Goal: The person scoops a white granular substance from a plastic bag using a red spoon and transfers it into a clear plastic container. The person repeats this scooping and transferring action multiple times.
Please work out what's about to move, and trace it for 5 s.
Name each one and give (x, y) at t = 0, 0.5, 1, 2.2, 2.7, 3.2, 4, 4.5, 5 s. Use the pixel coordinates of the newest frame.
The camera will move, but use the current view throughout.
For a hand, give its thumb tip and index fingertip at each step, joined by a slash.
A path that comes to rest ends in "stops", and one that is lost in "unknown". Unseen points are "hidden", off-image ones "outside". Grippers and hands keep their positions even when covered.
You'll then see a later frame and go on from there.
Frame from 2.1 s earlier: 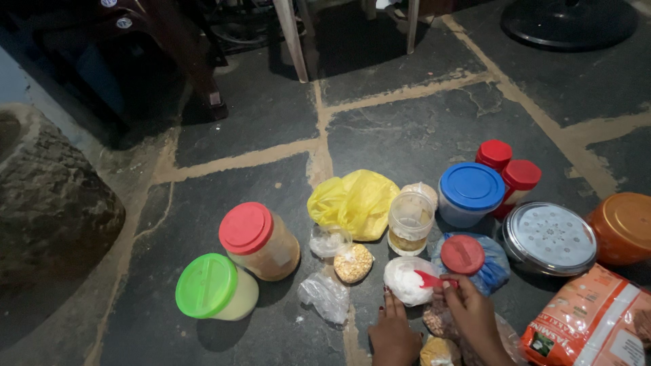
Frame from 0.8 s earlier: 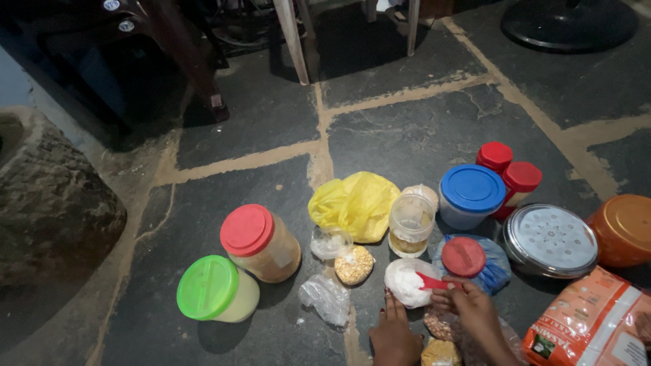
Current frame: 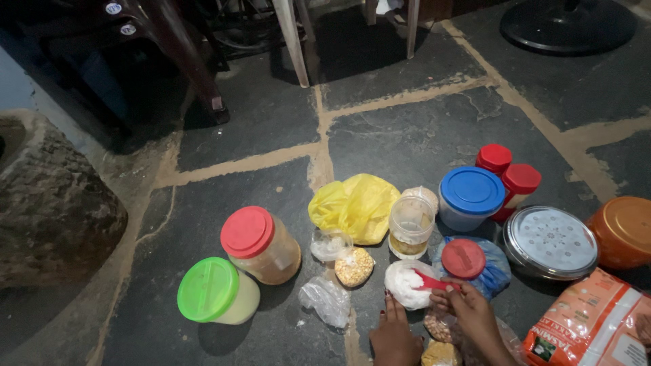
left hand: (421, 342)/(392, 298) (421, 341)/(392, 299) (422, 343)/(393, 299) (413, 327)/(397, 290) (419, 332)/(390, 290) (415, 333)/(388, 291) (422, 328)/(392, 284) stops

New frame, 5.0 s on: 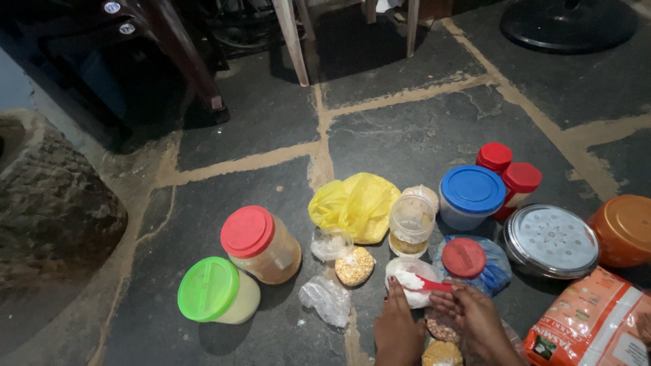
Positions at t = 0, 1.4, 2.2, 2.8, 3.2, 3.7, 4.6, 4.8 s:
red plastic spoon: (429, 285) (433, 284) (431, 282) (433, 281) (432, 276) (434, 269) (445, 231) (435, 219)
left hand: (425, 324)/(392, 283) (420, 331)/(385, 294) (423, 332)/(388, 295) (421, 334)/(387, 297) (423, 336)/(386, 296) (421, 339)/(389, 296) (418, 333)/(389, 293) (420, 329)/(388, 294)
right hand: (459, 288)/(449, 288) (464, 285)/(454, 285) (464, 282)/(451, 282) (466, 283)/(454, 281) (470, 280)/(458, 277) (474, 279)/(455, 270) (480, 244)/(466, 236) (451, 235)/(446, 223)

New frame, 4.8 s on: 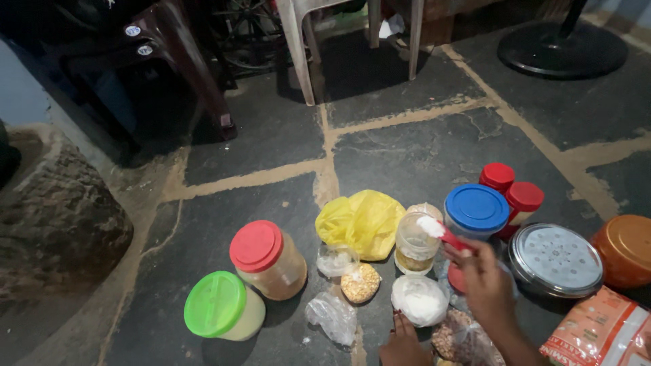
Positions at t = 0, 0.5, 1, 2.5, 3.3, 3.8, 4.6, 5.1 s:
red plastic spoon: (449, 238) (446, 238) (460, 296) (433, 301) (442, 300) (437, 305) (440, 308) (439, 311)
right hand: (466, 254)/(460, 241) (469, 265)/(462, 251) (496, 314)/(487, 305) (443, 346)/(440, 310) (452, 327)/(452, 308) (448, 326)/(448, 310) (456, 321)/(451, 311) (458, 321)/(448, 313)

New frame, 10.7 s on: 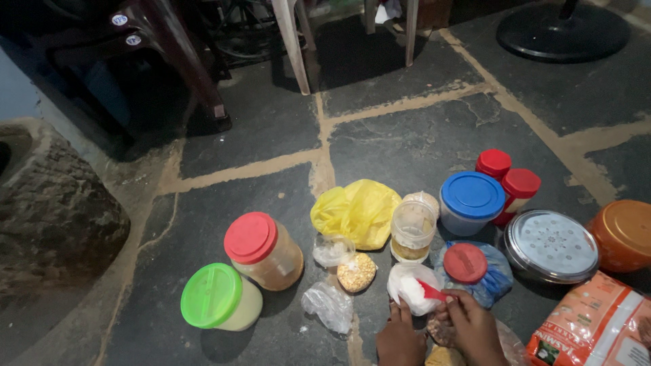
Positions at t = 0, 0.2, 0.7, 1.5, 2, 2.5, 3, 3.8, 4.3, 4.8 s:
red plastic spoon: (431, 293) (430, 293) (431, 294) (434, 291) (434, 285) (435, 256) (429, 225) (468, 252) (429, 280) (427, 281)
right hand: (449, 300)/(442, 294) (452, 300)/(444, 294) (454, 298)/(445, 292) (468, 297)/(458, 292) (473, 292)/(463, 288) (482, 264)/(469, 262) (448, 231)/(440, 223) (497, 279)/(491, 264) (441, 304)/(439, 288) (438, 303)/(436, 287)

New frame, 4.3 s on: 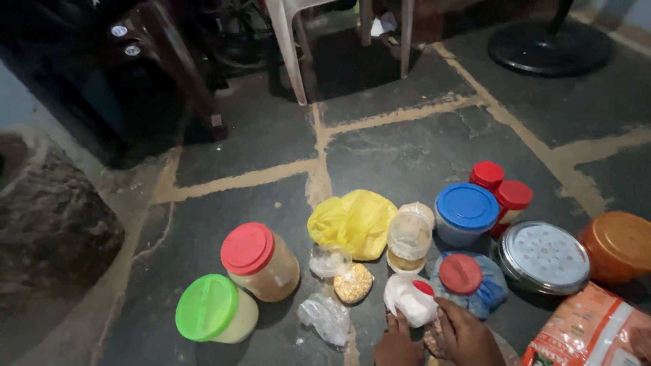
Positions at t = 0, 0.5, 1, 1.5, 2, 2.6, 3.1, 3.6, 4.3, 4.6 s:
right hand: (441, 316)/(438, 300) (438, 316)/(435, 299) (447, 311)/(438, 302) (450, 309)/(441, 302) (448, 308)/(441, 301) (453, 308)/(445, 302) (452, 310)/(444, 304) (452, 308)/(443, 302) (464, 302)/(455, 298) (472, 299)/(462, 294)

